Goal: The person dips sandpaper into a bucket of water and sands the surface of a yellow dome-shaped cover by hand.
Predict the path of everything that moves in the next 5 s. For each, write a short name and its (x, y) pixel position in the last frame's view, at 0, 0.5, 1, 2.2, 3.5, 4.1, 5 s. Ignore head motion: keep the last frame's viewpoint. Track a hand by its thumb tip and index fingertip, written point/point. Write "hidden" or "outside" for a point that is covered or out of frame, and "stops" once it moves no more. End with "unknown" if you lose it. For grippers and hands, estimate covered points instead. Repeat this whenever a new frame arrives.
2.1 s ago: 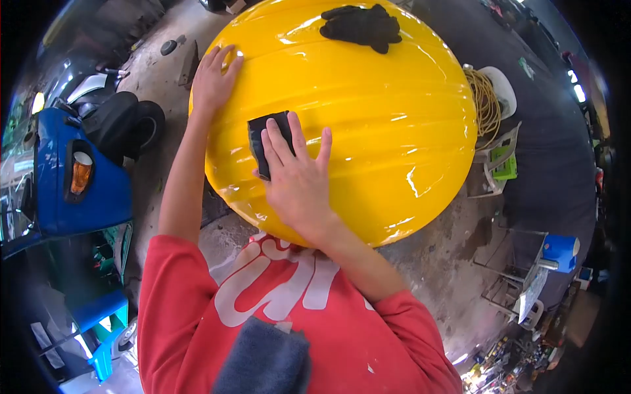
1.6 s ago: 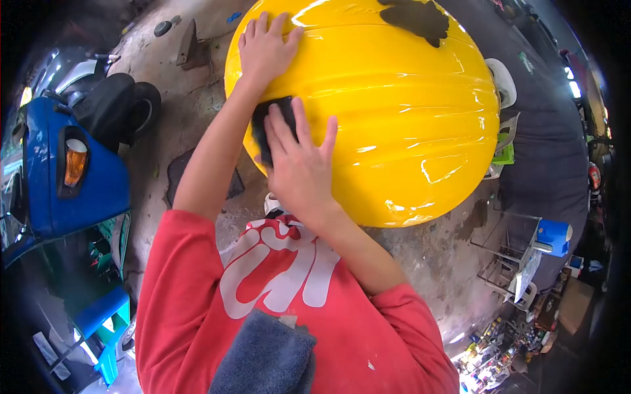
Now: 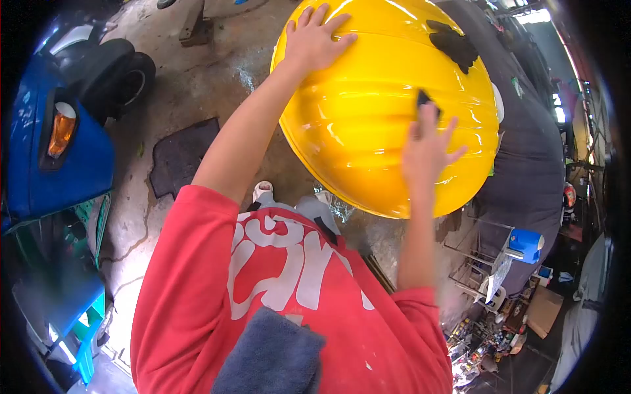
black folded sandpaper: (426, 106) (467, 110) (480, 113) (497, 118) (383, 99) (468, 113) (493, 116)
left hand: (351, 35)/(341, 14) (344, 36)/(339, 13) (329, 32)/(325, 12) (297, 26)/(279, 15) (357, 55)/(357, 28) (354, 52)/(353, 25) (323, 33)/(315, 13)
right hand: (390, 128)/(409, 103) (448, 120)/(459, 108) (478, 121)/(483, 115) (494, 127)/(491, 122) (386, 124)/(400, 99) (456, 126)/(464, 114) (494, 122)/(490, 119)

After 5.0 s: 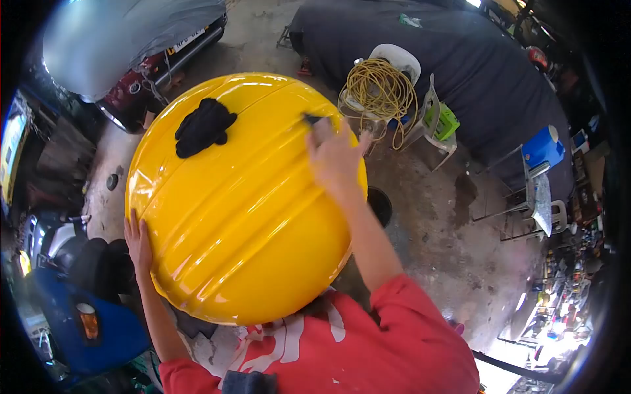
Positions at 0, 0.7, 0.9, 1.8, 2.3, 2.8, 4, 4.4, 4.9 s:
black folded sandpaper: (317, 124) (346, 119) (337, 116) (235, 188) (211, 211) (260, 168) (273, 201) (232, 248) (236, 253)
left hand: (141, 222)/(133, 208) (136, 223)/(128, 212) (134, 225)/(126, 215) (139, 236)/(133, 227) (141, 236)/(134, 228) (140, 237)/(134, 230) (184, 275)/(165, 262) (179, 280)/(160, 274) (172, 291)/(160, 288)
right hand: (314, 135)/(324, 127) (346, 127)/(346, 129) (343, 125)/(346, 122) (230, 221)/(229, 195) (213, 241)/(208, 217) (251, 191)/(268, 171) (290, 220)/(284, 192) (256, 249)/(246, 224) (255, 262)/(244, 233)

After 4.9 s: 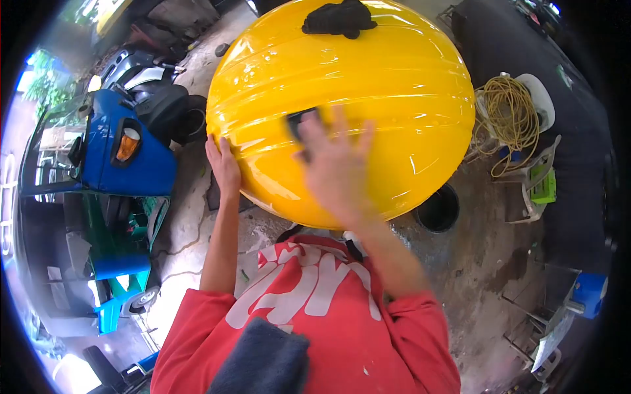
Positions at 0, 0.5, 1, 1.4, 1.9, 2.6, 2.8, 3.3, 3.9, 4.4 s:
black folded sandpaper: (303, 127) (454, 97) (341, 110) (262, 135) (252, 132) (245, 240) (221, 194) (216, 145) (213, 116) (214, 151)
left hand: (219, 139)/(210, 134) (227, 59)/(220, 41) (258, 67)/(265, 46) (262, 65)/(268, 44) (263, 64)/(272, 42) (284, 104)/(310, 101) (319, 88)/(347, 81) (252, 138)/(263, 150) (274, 144)/(297, 155) (269, 143)/(287, 155)
right hand: (315, 148)/(323, 114) (435, 111)/(456, 106) (316, 135)/(343, 120) (248, 151)/(266, 136) (233, 145)/(247, 134) (235, 239)/(243, 242) (218, 189)/(224, 196) (215, 131)/(212, 150) (214, 107)/(214, 127) (206, 141)/(222, 156)

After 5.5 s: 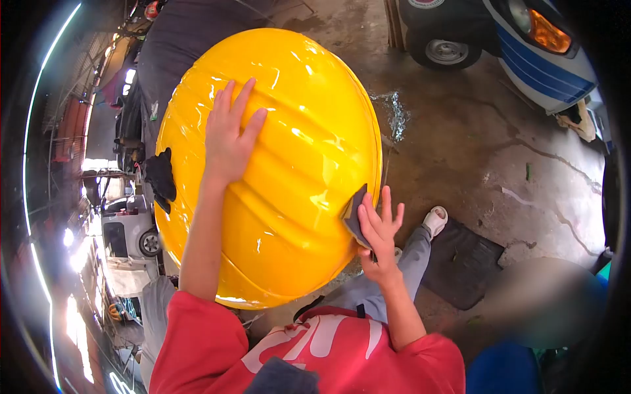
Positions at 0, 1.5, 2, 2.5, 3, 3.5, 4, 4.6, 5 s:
black folded sandpaper: (357, 219) (303, 210) (310, 210) (382, 199) (330, 205) (372, 208) (326, 221) (292, 207) (324, 209)
left hand: (261, 113)/(251, 82) (254, 106)/(262, 85) (266, 103)/(247, 75) (265, 103)/(249, 75) (262, 103)/(249, 72) (261, 104)/(251, 74) (264, 105)/(251, 75) (257, 103)/(247, 76) (258, 101)/(250, 74)
right hand: (349, 237)/(349, 198) (305, 241)/(303, 197) (313, 246)/(314, 199) (374, 248)/(379, 210) (332, 239)/(337, 202) (356, 241)/(360, 210) (329, 246)/(322, 211) (320, 237)/(305, 200) (328, 242)/(328, 201)

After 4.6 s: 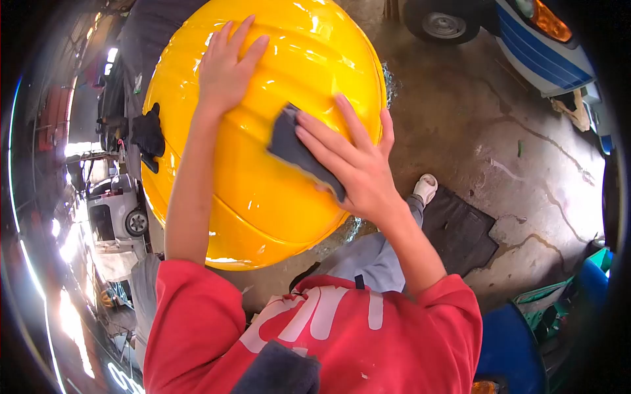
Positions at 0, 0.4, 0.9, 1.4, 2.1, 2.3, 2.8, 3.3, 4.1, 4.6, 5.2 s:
black folded sandpaper: (299, 148) (333, 152) (356, 164) (331, 157) (346, 198) (292, 174) (330, 198) (440, 185) (388, 241) (399, 223) (395, 201)
left hand: (259, 45)/(250, 20) (261, 43)/(253, 18) (250, 48)/(258, 26) (252, 48)/(261, 27) (260, 48)/(263, 24) (247, 52)/(257, 30) (269, 44)/(248, 21) (267, 46)/(250, 20) (338, 263)/(339, 225) (367, 252)/(362, 240) (362, 230)/(351, 218)
right hand: (328, 183)/(314, 140) (336, 189)/(338, 143) (346, 188)/(356, 146) (351, 186)/(344, 150) (334, 221)/(349, 184) (320, 214)/(315, 171) (336, 225)/(323, 181) (429, 194)/(424, 178) (382, 262)/(396, 238) (392, 230)/(394, 195) (373, 213)/(375, 190)

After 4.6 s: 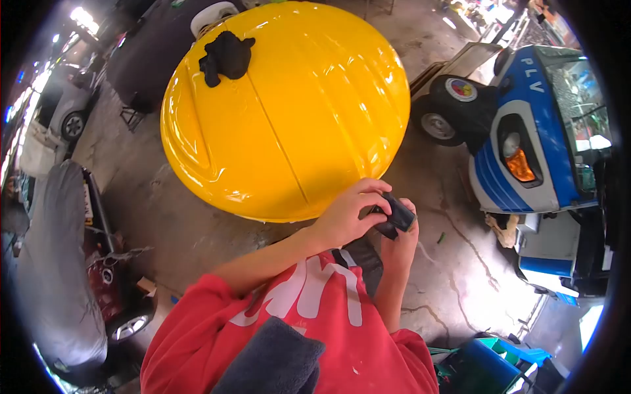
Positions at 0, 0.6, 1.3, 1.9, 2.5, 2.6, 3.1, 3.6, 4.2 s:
black folded sandpaper: (394, 216) (398, 204) (375, 168) (357, 136) (361, 124) (391, 127) (359, 191) (356, 183) (391, 218)
left hand: (382, 221)/(386, 211) (384, 208)/(379, 200) (332, 70)/(321, 47) (332, 73)/(323, 50) (332, 72)/(321, 51) (333, 70)/(321, 49) (331, 70)/(323, 48) (328, 69)/(320, 47) (389, 200)/(398, 181)
right hand: (392, 217)/(396, 201) (385, 204)/(389, 194) (365, 167)/(375, 169) (359, 152)/(365, 145) (360, 134)/(372, 134) (386, 135)/(398, 131) (359, 197)/(363, 172) (356, 198)/(363, 174) (391, 219)/(396, 212)

